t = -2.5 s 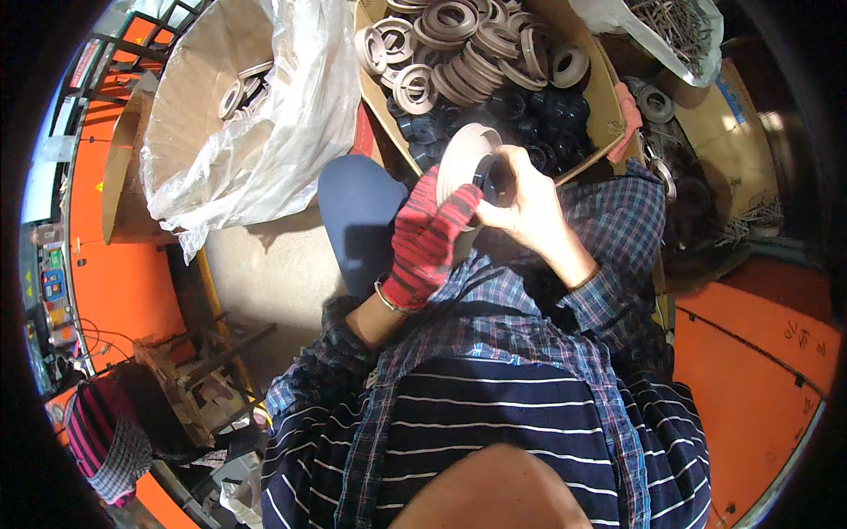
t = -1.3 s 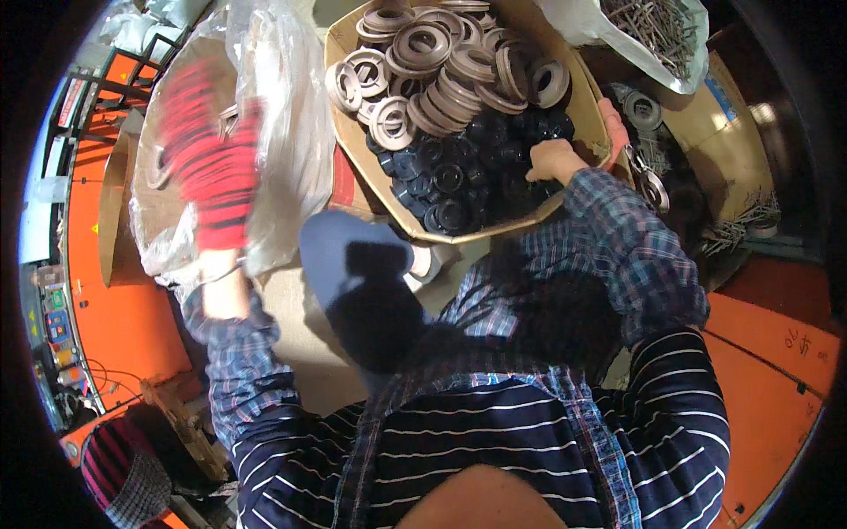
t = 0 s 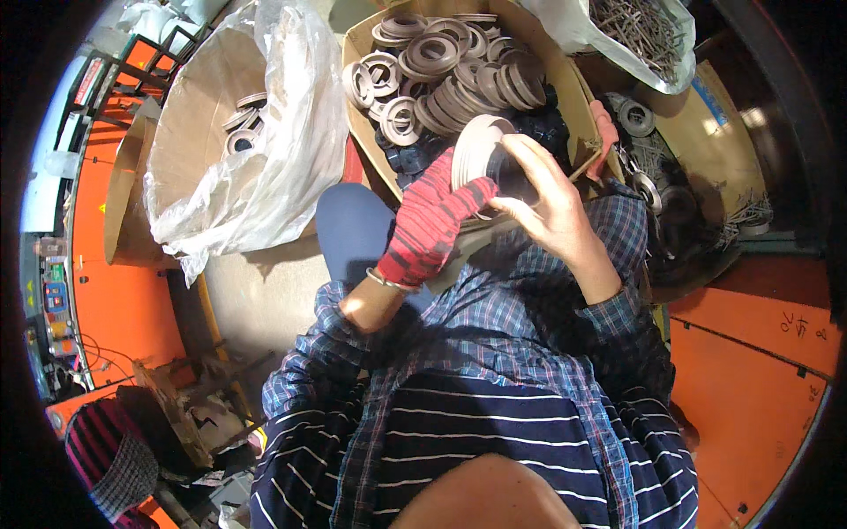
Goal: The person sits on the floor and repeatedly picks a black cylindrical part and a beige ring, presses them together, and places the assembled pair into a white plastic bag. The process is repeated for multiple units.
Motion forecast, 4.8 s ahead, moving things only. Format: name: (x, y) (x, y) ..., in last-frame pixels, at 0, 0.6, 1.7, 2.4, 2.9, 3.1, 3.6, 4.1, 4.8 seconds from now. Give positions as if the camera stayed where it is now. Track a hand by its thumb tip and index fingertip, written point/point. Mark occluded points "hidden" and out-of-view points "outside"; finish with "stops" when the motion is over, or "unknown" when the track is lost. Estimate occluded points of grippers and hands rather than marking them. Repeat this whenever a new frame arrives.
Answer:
beige plastic ring: (479, 161) (498, 185) (475, 200) hidden hidden hidden hidden hidden hidden
black cylindrical part: (511, 172) (520, 194) hidden hidden hidden hidden hidden hidden hidden
beige plastic ring: hidden hidden hidden (525, 84) (527, 91) (506, 115) (485, 154) (467, 186) (477, 199)
black cylindrical part: hidden hidden hidden hidden hidden hidden (554, 123) (504, 185) (508, 201)
left hand: (488, 195)/(480, 150) (503, 240)/(488, 184) (488, 243)/(476, 198) (276, 87)/(240, 44) (524, 103)/(532, 93) (511, 115)/(508, 109) (491, 178)/(480, 166) (478, 218)/(468, 168) (484, 225)/(469, 188)
right hand: (497, 201)/(509, 139) (507, 192)/(506, 177) (480, 199)/(472, 190) (500, 134)/(515, 148) (495, 168)/(495, 167) (492, 181)/(494, 177) (552, 135)/(558, 151) (490, 230)/(502, 168) (478, 218)/(504, 183)

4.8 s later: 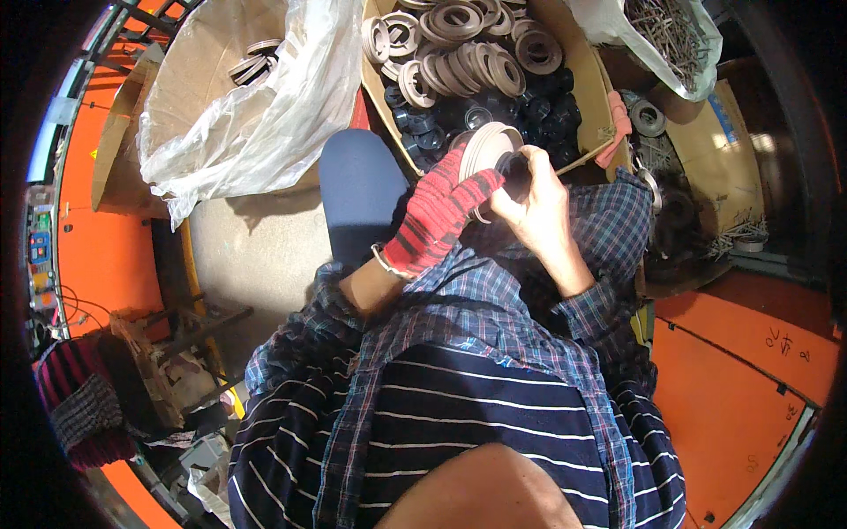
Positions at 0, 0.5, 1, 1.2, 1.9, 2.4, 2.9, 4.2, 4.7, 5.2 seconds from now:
beige plastic ring: (487, 165) (492, 156) (495, 184) (471, 179) (215, 102) stops
black cylindrical part: (513, 175) (516, 167) (510, 195) (494, 194) (218, 100) (218, 100) (218, 100) hidden hidden hidden
beige plastic ring: (481, 145) (481, 145) (481, 145) (481, 145) (481, 145) (492, 153) (503, 115) (494, 200) (517, 154) (500, 153)
black cylindrical part: hidden hidden hidden hidden hidden hidden (527, 132) (511, 207) (533, 172) (523, 167)
left hand: (497, 188)/(484, 149) (494, 197)/(493, 162) (482, 217)/(478, 179) (470, 199)/(452, 168) (395, 67)/(388, 26) (487, 178)/(492, 160) (495, 152)/(502, 109) (468, 208)/(484, 178) (512, 200)/(504, 149) (501, 200)/(483, 151)
right hand: (489, 182)/(519, 151) (501, 164)/(518, 160) (534, 171)/(493, 190) (474, 204)/(500, 157) (519, 136)/(506, 125) (521, 112)/(530, 112) (524, 157)/(538, 105) (504, 228)/(507, 172) (535, 145)/(508, 158) (507, 166)/(521, 148)

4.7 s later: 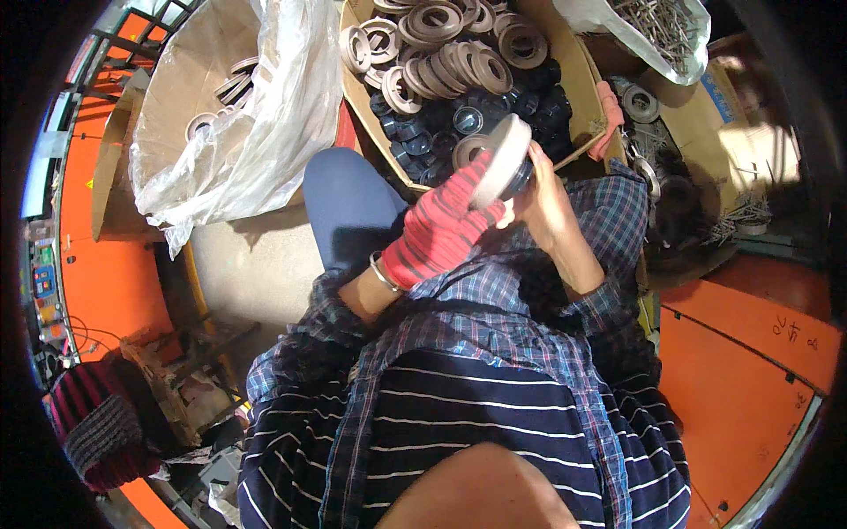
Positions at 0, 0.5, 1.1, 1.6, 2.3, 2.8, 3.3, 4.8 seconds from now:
beige plastic ring: (500, 161) (482, 163) (479, 163) (485, 170) (478, 191) (182, 121) hidden hidden
black cylindrical part: (520, 176) (509, 172) (509, 170) (507, 176) (297, 126) (182, 121) hidden hidden
beige plastic ring: (471, 155) (471, 155) (471, 155) (471, 155) (471, 155) (471, 155) (470, 183) (475, 166)
black cylindrical part: hidden hidden hidden hidden hidden hidden (482, 113) (505, 176)
left hand: (500, 207)/(488, 155) (489, 208)/(467, 159) (494, 207)/(476, 160) (486, 219)/(473, 169) (461, 246)/(460, 197) (433, 126)/(424, 99) (469, 169)/(455, 156) (489, 205)/(472, 156)
right hand: (522, 147)/(496, 161) (493, 172)/(507, 152) (496, 162)/(499, 153) (497, 180)/(503, 164) (504, 170)/(456, 192) (483, 121)/(494, 123) (461, 132)/(475, 119) (497, 176)/(504, 151)

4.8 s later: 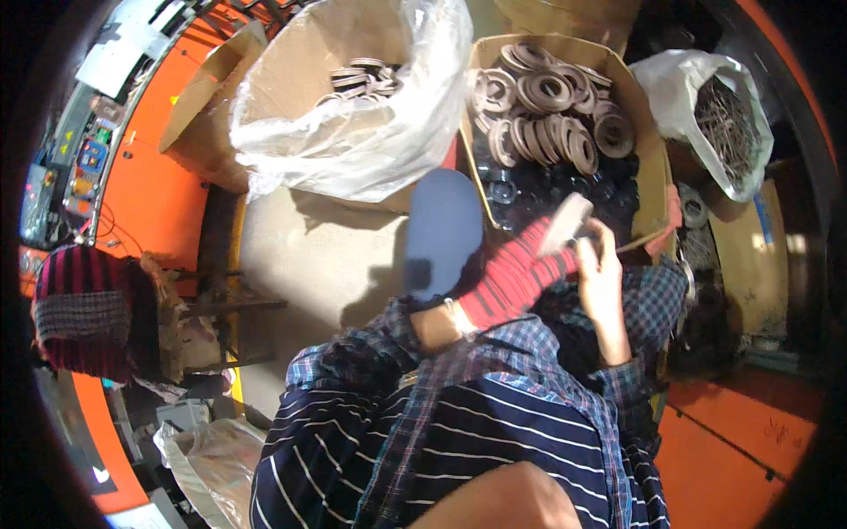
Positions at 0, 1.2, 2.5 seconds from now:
beige plastic ring: (564, 227) (550, 239) (558, 261)
black cylindrical part: (585, 242) (568, 254) hidden
left hand: (571, 260)/(566, 217) (531, 248)/(552, 225) (545, 304)/(554, 251)
right hand: (578, 241)/(585, 223) (556, 268)/(580, 223) (576, 234)/(555, 234)

